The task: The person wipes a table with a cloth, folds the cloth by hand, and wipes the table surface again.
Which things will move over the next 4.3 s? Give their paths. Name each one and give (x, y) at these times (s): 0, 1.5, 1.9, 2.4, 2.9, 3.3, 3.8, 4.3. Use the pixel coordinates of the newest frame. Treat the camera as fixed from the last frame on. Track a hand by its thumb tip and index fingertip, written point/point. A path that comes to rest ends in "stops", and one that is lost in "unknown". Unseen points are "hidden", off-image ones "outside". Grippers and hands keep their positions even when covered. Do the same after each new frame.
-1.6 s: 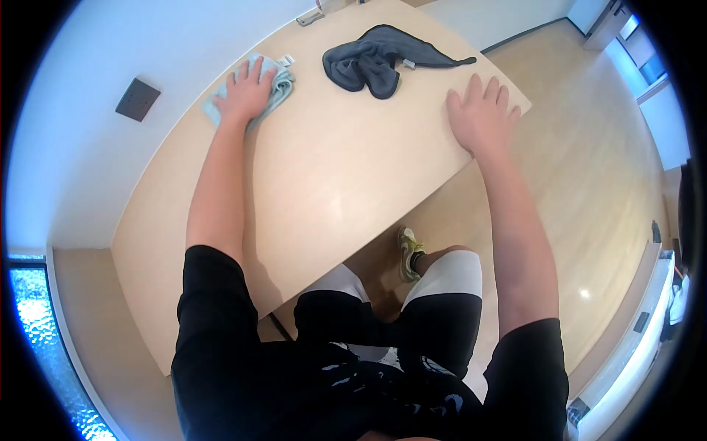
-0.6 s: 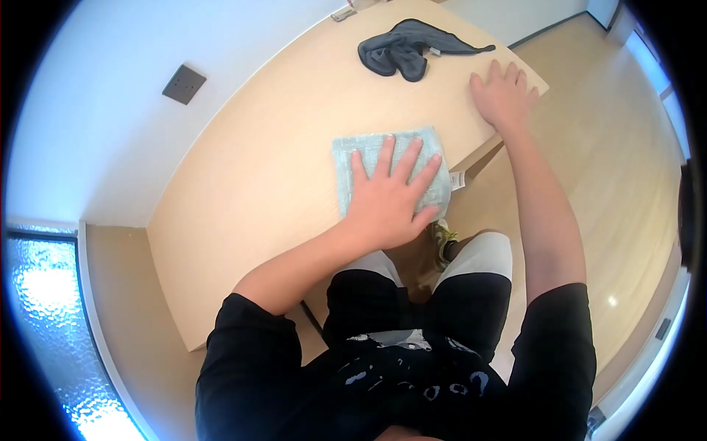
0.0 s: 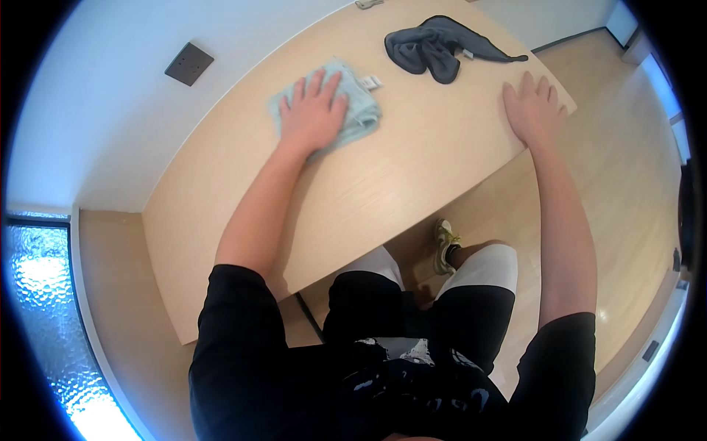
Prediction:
light blue cloth: (326, 108) (341, 228) (324, 200) (291, 93) (273, 73) (276, 93) (312, 253) (272, 206)
left hand: (346, 99)/(332, 75) (382, 247)/(371, 201) (355, 200)/(344, 162) (306, 81)/(296, 63) (290, 60)/(278, 49) (299, 84)/(282, 67) (342, 280)/(336, 236) (290, 211)/(284, 178)

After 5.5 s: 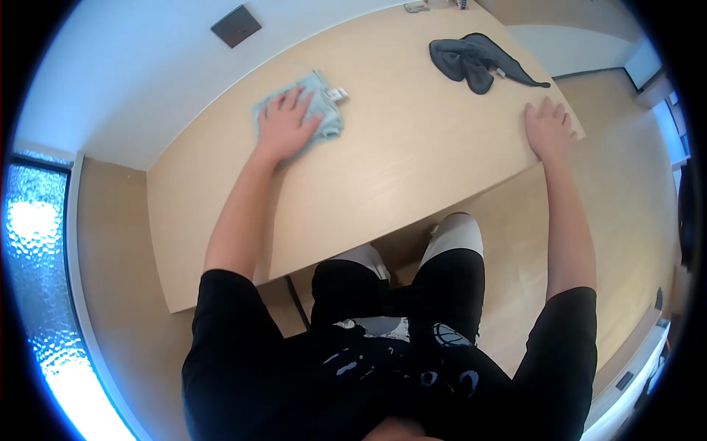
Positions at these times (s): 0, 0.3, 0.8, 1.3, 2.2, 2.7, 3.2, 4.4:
light blue cloth: (297, 115) (315, 222) (281, 199) (258, 107) (260, 168) (266, 228) (256, 127) (250, 246)
left hand: (318, 119)/(309, 93) (339, 241)/(336, 202) (294, 204)/(293, 171) (267, 104)/(264, 85) (275, 184)/(273, 150) (281, 238)/(280, 205) (265, 123)/(263, 104) (264, 256)/(254, 227)
right hand: (531, 107)/(551, 100) (529, 107)/(549, 99) (530, 107)/(550, 98) (531, 109)/(551, 100) (522, 80)/(541, 72) unknown

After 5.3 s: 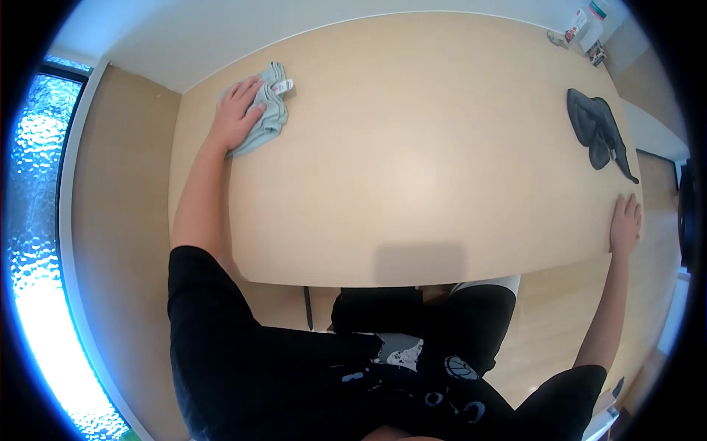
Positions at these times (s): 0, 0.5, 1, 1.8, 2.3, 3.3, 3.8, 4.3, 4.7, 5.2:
light blue cloth: (254, 110) (272, 70) (225, 107) (226, 253) (196, 199) (202, 198) (250, 119) (295, 180) (196, 134) (198, 117)
left hand: (261, 107)/(261, 82) (283, 61)/(282, 42) (219, 99)/(218, 82) (231, 249)/(210, 229) (198, 178)/(182, 174) (202, 184)/(188, 174) (266, 101)/(247, 88) (311, 181)/(302, 145) (199, 118)/(185, 118) (202, 101)/(189, 103)

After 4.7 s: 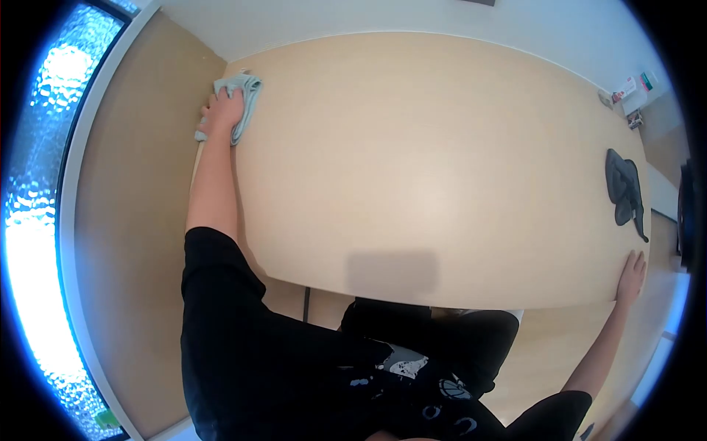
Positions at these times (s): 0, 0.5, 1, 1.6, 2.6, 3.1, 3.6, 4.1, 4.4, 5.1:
light blue cloth: (230, 108) (233, 90) (338, 78) (501, 273) (244, 243) (554, 313) (567, 309) (566, 324) (565, 323) (555, 311)
left hand: (237, 91)/(220, 88) (241, 75)/(225, 73) (357, 65)/(336, 42) (515, 289)/(536, 249) (248, 241)/(235, 214) (561, 328)/(585, 291) (583, 280)/(590, 258) (579, 285)/(585, 268) (594, 298)/(605, 272) (593, 336)/(603, 310)
right hand: (633, 252)/(643, 250) (631, 258)/(643, 256) (637, 270)/(650, 270) (636, 272)/(648, 271) (634, 272)/(647, 269) (631, 286)/(642, 280) (630, 287)/(632, 286) (599, 330)/(593, 343) (585, 326)/(583, 334) (571, 312)/(571, 311)

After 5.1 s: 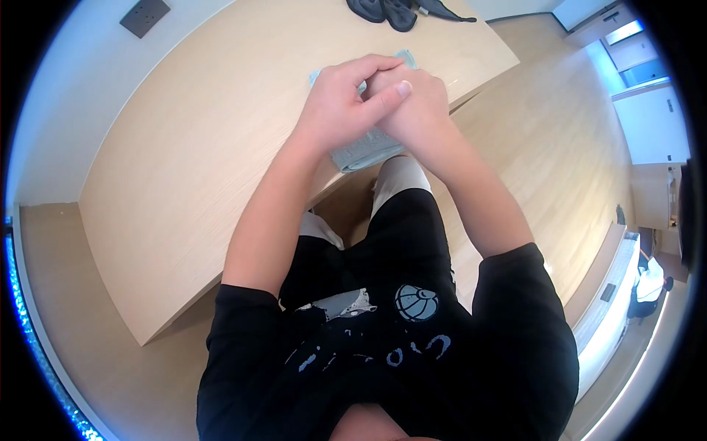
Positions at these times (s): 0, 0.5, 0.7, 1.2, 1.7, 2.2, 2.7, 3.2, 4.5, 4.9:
light blue cloth: (365, 116) (381, 106) (387, 99) (479, 53) (482, 50) (479, 42) (474, 62) (482, 47) (400, 37) (303, 78)
dark gray cloth: (393, 8) (393, 8) (393, 8) (393, 8) outside outside stops
left hand: (402, 88)/(396, 69) (323, 50)/(324, 56) (313, 56)/(312, 62) (333, 70)/(330, 60) (395, 2)/outside (293, 74)/(299, 56) (205, 126)/(206, 116) (215, 112)/(212, 109) (146, 128)/(149, 128) (146, 129)/(149, 130)
right hand: (379, 102)/(384, 102) (360, 121)/(376, 82) (375, 111)/(389, 70) (465, 47)/(480, 34) (462, 37)/(482, 26) (460, 31)/(474, 19) (454, 60)/(468, 37) (466, 37)/(479, 23) (372, 33)/(390, 10) (270, 89)/(282, 50)

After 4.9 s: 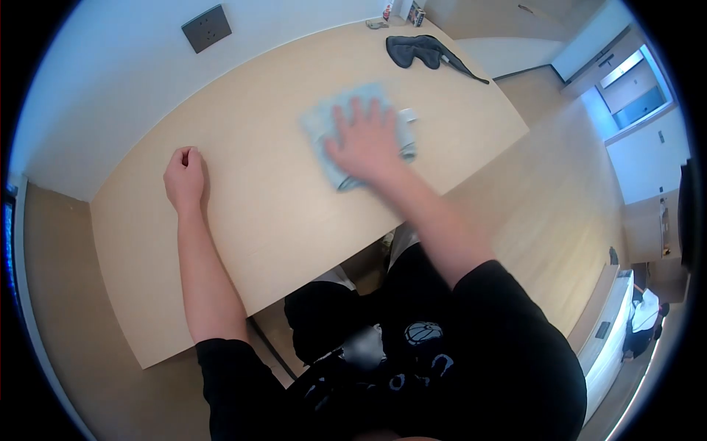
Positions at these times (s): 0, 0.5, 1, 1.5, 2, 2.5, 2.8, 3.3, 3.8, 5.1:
light blue cloth: (359, 136) (402, 163) (338, 108) (298, 191) (355, 66) (346, 46) (345, 46) (346, 46) (345, 45) (319, 74)
left hand: (192, 150)/(192, 151) (199, 150)/(200, 150) (190, 144)/(193, 145) (160, 154)/(165, 154) (168, 151)/(172, 154) (173, 151)/(175, 155) (176, 151)/(178, 155) (175, 151)/(178, 155) (179, 150)/(180, 155) (181, 149)/(183, 152)
right hand: (329, 140)/(342, 105) (387, 173)/(387, 134) (311, 109)/(323, 82) (287, 215)/(269, 179) (334, 65)/(345, 43) (326, 46)/(337, 27) (325, 43)/(337, 25) (324, 42)/(348, 26) (325, 38)/(344, 23) (295, 73)/(311, 54)

